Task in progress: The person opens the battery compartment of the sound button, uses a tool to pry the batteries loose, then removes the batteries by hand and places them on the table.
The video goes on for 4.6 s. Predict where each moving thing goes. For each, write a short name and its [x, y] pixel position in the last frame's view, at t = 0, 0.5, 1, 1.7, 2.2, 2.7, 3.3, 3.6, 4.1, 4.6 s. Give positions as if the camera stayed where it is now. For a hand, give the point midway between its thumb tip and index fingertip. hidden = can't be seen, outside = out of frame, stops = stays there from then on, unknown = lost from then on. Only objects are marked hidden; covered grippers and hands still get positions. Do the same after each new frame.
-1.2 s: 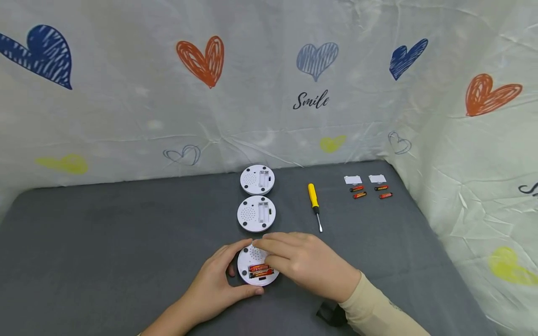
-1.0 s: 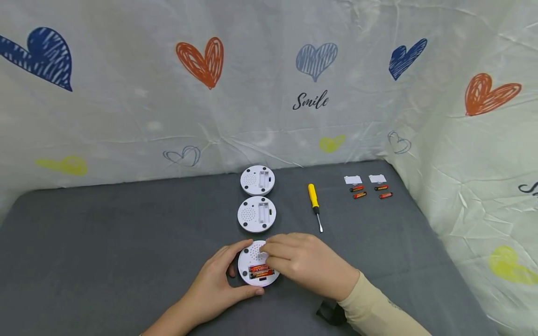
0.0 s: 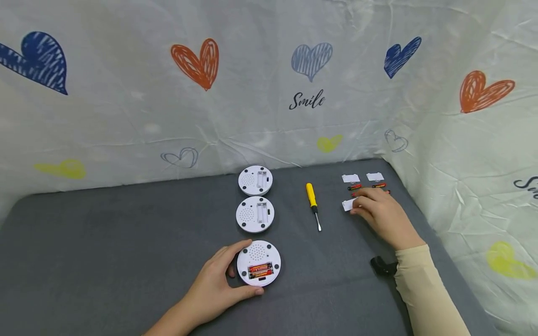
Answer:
yellow-handled screwdriver: [314, 205] [314, 205] [314, 205] [311, 202] [309, 200] [310, 198] [289, 229] [284, 245] [283, 247] [286, 242]
right hand: [334, 209] [340, 209] [334, 204] [287, 203] [291, 204] [293, 189] [271, 223] [267, 241] [267, 246] [271, 240]

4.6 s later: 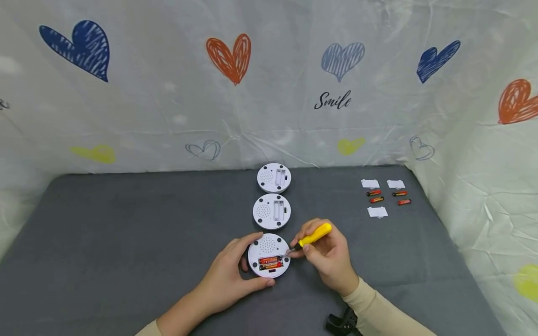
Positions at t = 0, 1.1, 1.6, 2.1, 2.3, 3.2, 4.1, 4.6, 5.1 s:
yellow-handled screwdriver: [305, 241] [313, 233] [313, 233] [314, 233] [314, 233] [311, 238] [308, 245] [308, 244] [312, 234]
left hand: [253, 254] [256, 256] [251, 256] [244, 260] [243, 261] [248, 251] [257, 262] stops
right hand: [287, 238] [297, 228] [297, 228] [297, 228] [297, 228] [294, 232] [289, 242] [289, 241] [295, 232]

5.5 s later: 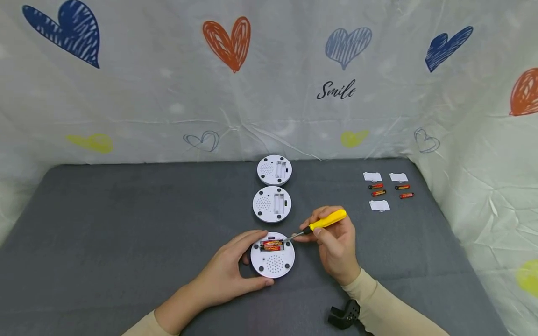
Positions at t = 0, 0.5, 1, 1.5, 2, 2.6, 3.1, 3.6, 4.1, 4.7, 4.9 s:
yellow-handled screwdriver: [316, 226] [314, 227] [320, 223] [334, 195] [325, 193] [319, 200] stops
right hand: [299, 222] [295, 222] [301, 215] [322, 186] [307, 186] [299, 199] [299, 200] [267, 243] [267, 246] [261, 257] [260, 258]

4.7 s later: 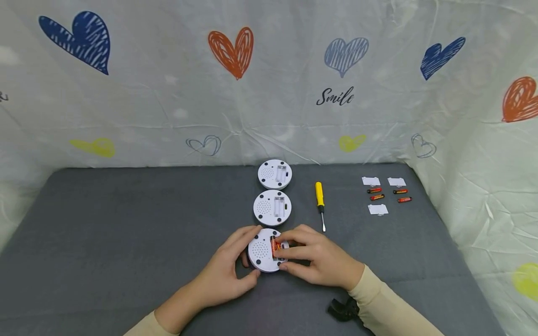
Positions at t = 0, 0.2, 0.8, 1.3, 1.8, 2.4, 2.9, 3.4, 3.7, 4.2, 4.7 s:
red and black battery: [278, 246] [279, 248] [279, 247] [279, 247] [278, 246] [289, 249] [330, 225] [378, 217] [383, 217] [384, 217] hidden
right hand: [261, 258] [261, 260] [263, 257] [264, 256] [264, 262] [274, 260] [310, 235] [351, 224] [357, 221] [357, 218] [338, 218]

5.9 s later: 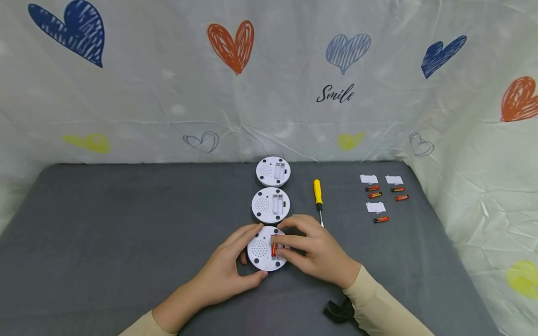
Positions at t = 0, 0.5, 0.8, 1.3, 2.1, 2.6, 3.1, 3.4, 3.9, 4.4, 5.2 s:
red and black battery: [274, 247] [274, 244] [275, 242] [277, 242] [304, 229] [343, 228] [387, 232] [387, 232] [381, 233] [383, 233] [387, 233]
right hand: [259, 244] [256, 248] [256, 244] [257, 242] [285, 230] [323, 225] [364, 229] [364, 229] [359, 227] [339, 225] [264, 259]

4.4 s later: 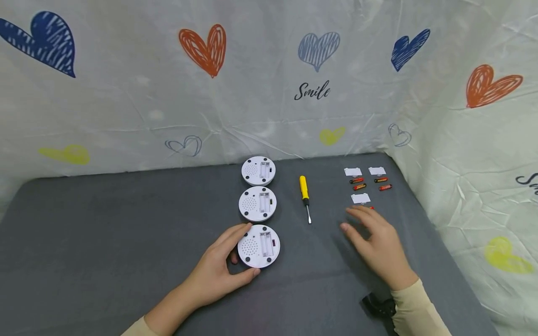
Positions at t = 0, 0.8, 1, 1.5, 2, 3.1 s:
round white sound button: [259, 246] [263, 252] [265, 253] [265, 252] [234, 246] [203, 183]
left hand: [241, 245] [245, 250] [247, 251] [247, 250] [218, 241] [185, 182]
right hand: [324, 218] [253, 257] [252, 257] [250, 256] [221, 250] [193, 190]

